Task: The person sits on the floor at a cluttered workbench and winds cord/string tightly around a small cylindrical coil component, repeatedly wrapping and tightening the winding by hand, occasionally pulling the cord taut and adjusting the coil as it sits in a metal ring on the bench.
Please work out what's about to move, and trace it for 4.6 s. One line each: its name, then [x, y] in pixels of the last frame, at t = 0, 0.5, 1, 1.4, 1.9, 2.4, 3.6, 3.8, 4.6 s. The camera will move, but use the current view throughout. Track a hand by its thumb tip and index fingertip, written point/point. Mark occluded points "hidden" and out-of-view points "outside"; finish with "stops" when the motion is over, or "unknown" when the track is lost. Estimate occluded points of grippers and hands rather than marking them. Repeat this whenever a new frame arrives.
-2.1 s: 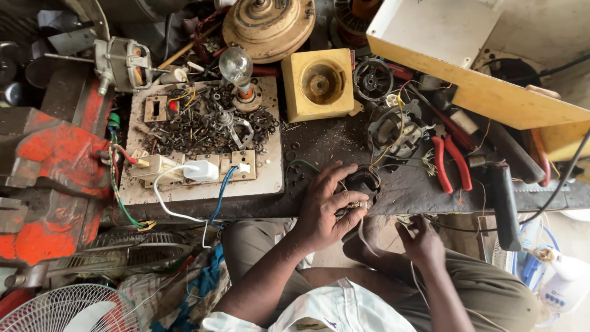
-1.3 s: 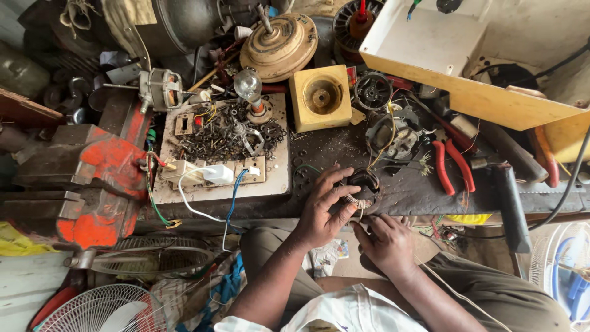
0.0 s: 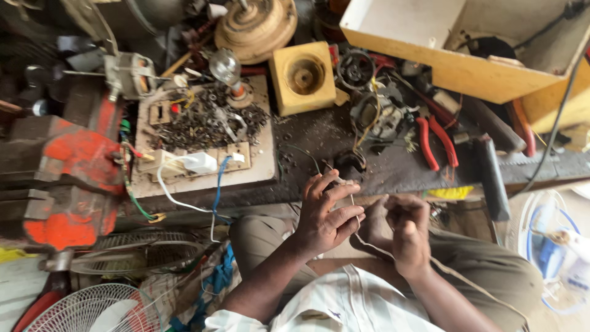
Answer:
length of off-white binding string: [373, 246] [405, 245] [361, 246] [364, 239] [333, 198] [328, 204] [358, 232] [356, 232] [349, 228]
left hand: [362, 217]/[360, 209] [373, 231]/[372, 220] [358, 219]/[357, 212] [356, 216]/[354, 210] [330, 189]/[329, 184] [331, 192]/[330, 190] [335, 189]/[333, 186] [336, 189]/[335, 186] [339, 192]/[338, 190]
right hand: [410, 227]/[401, 202] [371, 229]/[374, 189] [366, 227]/[365, 219] [399, 186]/[398, 182] [377, 178]/[374, 170] [368, 173]/[369, 168] [362, 214]/[360, 203] [360, 207]/[361, 198] [379, 185]/[377, 177]

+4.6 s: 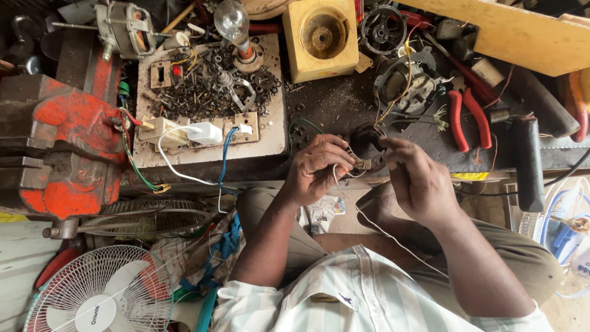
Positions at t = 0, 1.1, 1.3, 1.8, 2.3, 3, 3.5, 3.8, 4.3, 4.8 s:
length of off-white binding string: [358, 208] [354, 214] [355, 214] [351, 210] [360, 216] [347, 202] [345, 197] [347, 201] stops
left hand: [349, 170]/[349, 168] [342, 177]/[342, 175] [342, 176]/[341, 175] [345, 174]/[343, 172] [341, 176]/[340, 175] [336, 169]/[337, 170] [336, 165]/[339, 168] [337, 167]/[338, 169] [335, 168]/[335, 171] [332, 168]/[334, 172]
right hand: [393, 164]/[393, 156] [381, 164]/[375, 157] [377, 169]/[364, 157] [383, 146]/[376, 140] [401, 152]/[402, 150] [390, 153]/[393, 150] [389, 152]/[392, 149] [388, 153]/[391, 150] [387, 151]/[392, 147] [391, 147]/[396, 143]

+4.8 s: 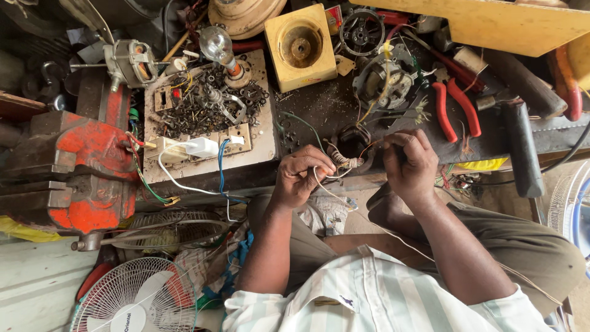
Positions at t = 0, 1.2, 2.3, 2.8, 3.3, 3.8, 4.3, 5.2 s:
small motor stator coil with lead wires: [351, 147] [360, 143] [364, 141] [362, 142] [358, 145] stops
length of off-white binding string: [345, 202] [354, 210] [355, 208] [357, 208] [350, 203] [357, 185] [357, 181] [384, 190]
left hand: [327, 169]/[330, 173] [335, 170]/[337, 172] [340, 168]/[344, 170] [341, 166]/[344, 167] [340, 170]/[344, 171] [339, 167]/[342, 169] [338, 169]/[341, 169] [336, 171]/[336, 173]
right hand: [387, 144]/[390, 140] [397, 134]/[393, 125] [390, 136]/[375, 126] [369, 152]/[356, 146] [354, 263]/[337, 246] [371, 182]/[367, 172] [373, 181]/[378, 177] [428, 195]/[426, 194]

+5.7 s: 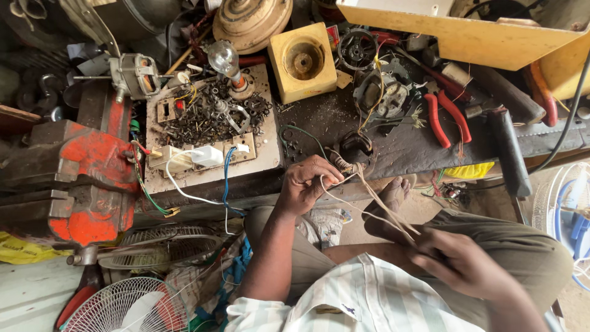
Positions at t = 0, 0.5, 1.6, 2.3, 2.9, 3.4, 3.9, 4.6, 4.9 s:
small motor stator coil with lead wires: [354, 152] [354, 152] [354, 152] [354, 152] [363, 181] [360, 176] [362, 152] stops
length of off-white binding string: [380, 203] [384, 187] [368, 185] [397, 216] [381, 207] [338, 188] [340, 162] [383, 185] [375, 178]
left hand: [333, 180]/[334, 183] [333, 179]/[334, 182] [335, 180]/[335, 183] [336, 183]/[335, 185] [344, 168]/[346, 173] [335, 165]/[338, 168] [327, 138]/[332, 142] [334, 166]/[337, 176] [330, 166]/[333, 176]
right hand: [417, 260]/[420, 255] [447, 217]/[454, 211] [374, 200]/[376, 195] [460, 300]/[465, 298] [460, 225]/[455, 226] [359, 201]/[377, 186] [368, 175]/[385, 166] [398, 196]/[400, 187] [381, 194]/[384, 180]

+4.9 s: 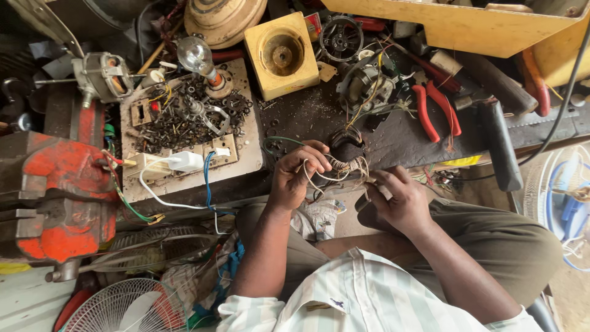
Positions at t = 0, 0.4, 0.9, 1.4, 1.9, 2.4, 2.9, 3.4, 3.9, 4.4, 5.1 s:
small motor stator coil with lead wires: [347, 151] [343, 150] [340, 145] [343, 146] [342, 145] [341, 144] stops
length of off-white binding string: [363, 173] [367, 172] [345, 171] [350, 184] [354, 182] [354, 182] [352, 206] [368, 191] [338, 172] [336, 170] [339, 175]
left hand: [315, 164]/[319, 173] [304, 152]/[313, 162] [305, 124]/[317, 135] [311, 175]/[316, 186] [344, 208]/[338, 205] [340, 186]/[336, 187] [335, 183]/[332, 184] [333, 182]/[331, 184] [332, 180]/[330, 182] [334, 180]/[332, 184] [340, 181]/[335, 184]
right hand: [370, 188]/[372, 174] [370, 192]/[374, 184] [354, 186]/[354, 171] [359, 207]/[360, 204] [369, 209]/[370, 204] [379, 216]/[377, 216] [378, 265]/[383, 264] [409, 236]/[412, 217] [347, 182]/[351, 172] [343, 178]/[347, 170] [352, 203]/[351, 198]

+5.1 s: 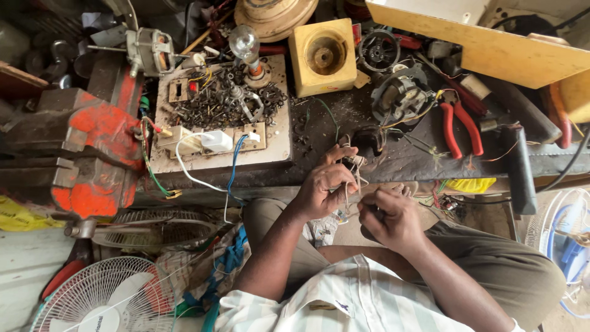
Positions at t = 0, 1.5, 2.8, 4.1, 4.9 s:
length of off-white binding string: [357, 182] [355, 171] [355, 177] [363, 193] [367, 198]
left hand: [358, 187]/[352, 189] [352, 187]/[348, 189] [353, 186]/[350, 190] [333, 221]/[327, 206] [339, 222]/[332, 208]
right hand: [364, 211]/[364, 205] [360, 189]/[363, 182] [361, 191]/[359, 180] [374, 229]/[370, 237] [386, 239]/[376, 243]

